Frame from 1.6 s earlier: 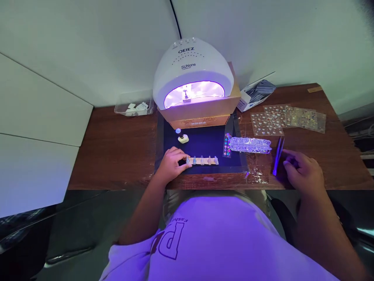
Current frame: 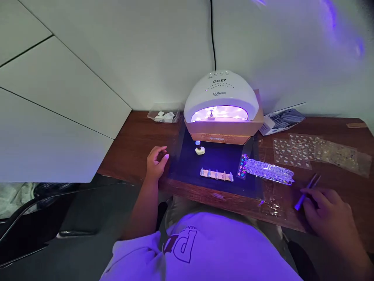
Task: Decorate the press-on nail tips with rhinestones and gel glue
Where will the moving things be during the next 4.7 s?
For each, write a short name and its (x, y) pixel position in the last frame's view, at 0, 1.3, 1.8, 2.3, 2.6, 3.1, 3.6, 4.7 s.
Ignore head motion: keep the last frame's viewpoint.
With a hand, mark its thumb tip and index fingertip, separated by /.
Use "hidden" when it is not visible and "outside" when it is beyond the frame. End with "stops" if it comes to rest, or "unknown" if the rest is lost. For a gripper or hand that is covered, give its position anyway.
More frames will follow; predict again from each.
purple tweezers: (307, 192) (301, 199) (300, 199) (299, 198) (302, 198) stops
left hand: (168, 154)/(165, 147) (166, 151)/(163, 145) (156, 120)/(150, 114) (163, 107)/(162, 109) (171, 129)/(169, 124) (177, 130)/(175, 126) unknown
right hand: (304, 196)/(299, 192) (298, 211)/(291, 207) unknown

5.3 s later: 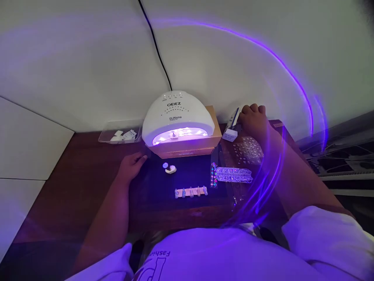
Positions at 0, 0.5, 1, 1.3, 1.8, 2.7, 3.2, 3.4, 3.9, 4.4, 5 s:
alcohol pad sachet: hidden (256, 122) (223, 196) (214, 213) (209, 220) (224, 216) (228, 220) (220, 207) (206, 214) (206, 221) (211, 225)
left hand: (148, 158)/(145, 154) (146, 154)/(143, 149) (163, 222)/(159, 217) (207, 225)/(207, 227) (205, 232)/(199, 245) unknown
right hand: (241, 120)/(239, 120) (264, 125)/(268, 129) (232, 209)/(231, 208) (219, 223)/(219, 231) (212, 230)/(217, 240) (232, 230)/(229, 231) (234, 236)/(229, 240) (225, 223)/(221, 227) (211, 228)/(208, 231) (213, 233)/(211, 236) (216, 239)/(212, 237)

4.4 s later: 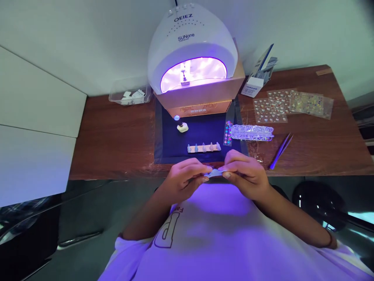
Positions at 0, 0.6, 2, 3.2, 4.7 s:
alcohol pad sachet: (214, 173) (220, 175) (215, 182) (313, 122) (313, 122)
nail tip on small metal peg: (218, 144) (218, 144) (218, 144) (218, 144) (210, 136)
left hand: (207, 180)/(213, 172) (205, 181)/(216, 179) (211, 179)/(214, 184) (178, 157)/(169, 150) (183, 160)/(182, 149)
right hand: (223, 174)/(221, 176) (225, 177)/(221, 176) (217, 175)/(209, 181) (336, 111)/(339, 122) (210, 159)/(210, 142)

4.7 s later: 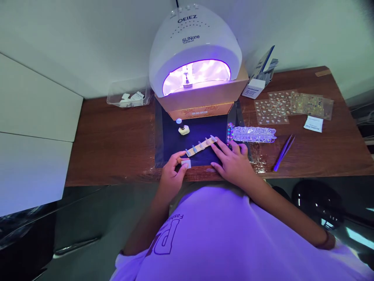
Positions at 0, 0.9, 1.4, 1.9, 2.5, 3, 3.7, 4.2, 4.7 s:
yellow nail tip holder strip: (201, 146) (203, 149) (201, 157) stops
small white alcohol wipe: (186, 163) (188, 169) (183, 159) (207, 143) (206, 143) (206, 142) (183, 146) (181, 145) (181, 149)
nail tip on small metal peg: (212, 138) (212, 138) (205, 143) hidden hidden hidden (200, 139) (199, 139) (202, 138)
left hand: (186, 164)/(185, 152) (188, 169)/(186, 159) (184, 161)/(182, 156) (208, 142)/(208, 144) (207, 142)/(207, 145) (207, 142)/(207, 144) (183, 148)/(183, 144) stops
right hand: (213, 161)/(212, 144) (213, 161)/(211, 143) (211, 163)/(206, 148) (210, 162)/(204, 146) (210, 162)/(204, 147) (210, 162)/(205, 146) (209, 162)/(203, 148) (202, 142)/(207, 142) (197, 139)/(199, 131)

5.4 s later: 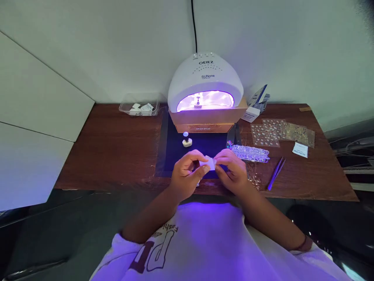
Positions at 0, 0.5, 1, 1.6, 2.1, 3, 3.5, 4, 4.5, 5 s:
small white alcohol wipe: (208, 164) (218, 164) (221, 163) (217, 164) (214, 156) (210, 157) stops
nail tip on small metal peg: (214, 162) (220, 163) (223, 163) (219, 162) (215, 156) (212, 158) stops
left hand: (210, 167)/(208, 163) (220, 166)/(219, 165) (220, 165)/(219, 164) (218, 165)/(217, 162) (214, 156)/(212, 157) (210, 155)/(210, 157) (210, 156)/(210, 158) (211, 156)/(211, 158) (212, 155)/(210, 157) (208, 155)/(207, 157)
right hand: (215, 165)/(213, 166) (219, 166)/(219, 168) (221, 166)/(222, 169) (218, 165)/(217, 167) (211, 156)/(210, 158) (209, 158)/(208, 158) stops

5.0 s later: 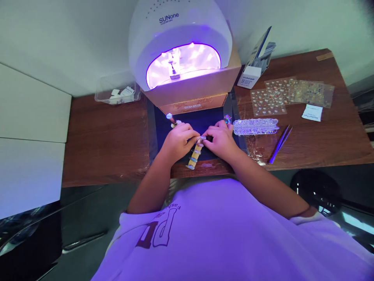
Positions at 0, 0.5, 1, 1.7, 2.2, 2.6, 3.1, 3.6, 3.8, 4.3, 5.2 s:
small white alcohol wipe: (200, 139) (195, 142) (201, 145) (200, 143) (191, 145) (197, 150) (193, 152) (193, 152) (191, 151) (194, 161) (194, 160)
left hand: (198, 137)/(198, 140) (195, 143)/(195, 143) (203, 145)/(201, 146) (199, 146)/(199, 146) (190, 145)/(190, 144) (198, 154)/(199, 153) (191, 151)/(191, 151) (192, 151)/(192, 151) (188, 152)/(189, 152) (193, 163)/(194, 162) (194, 162)/(196, 163)
right hand: (201, 140)/(202, 140) (213, 156)/(209, 149) (203, 165)/(198, 149) (200, 165)/(198, 149) (202, 167)/(198, 148) (203, 174)/(198, 157) (200, 173)/(195, 155) (201, 173)/(195, 155) (200, 173)/(195, 155) (201, 182)/(194, 165) (198, 180)/(193, 164)

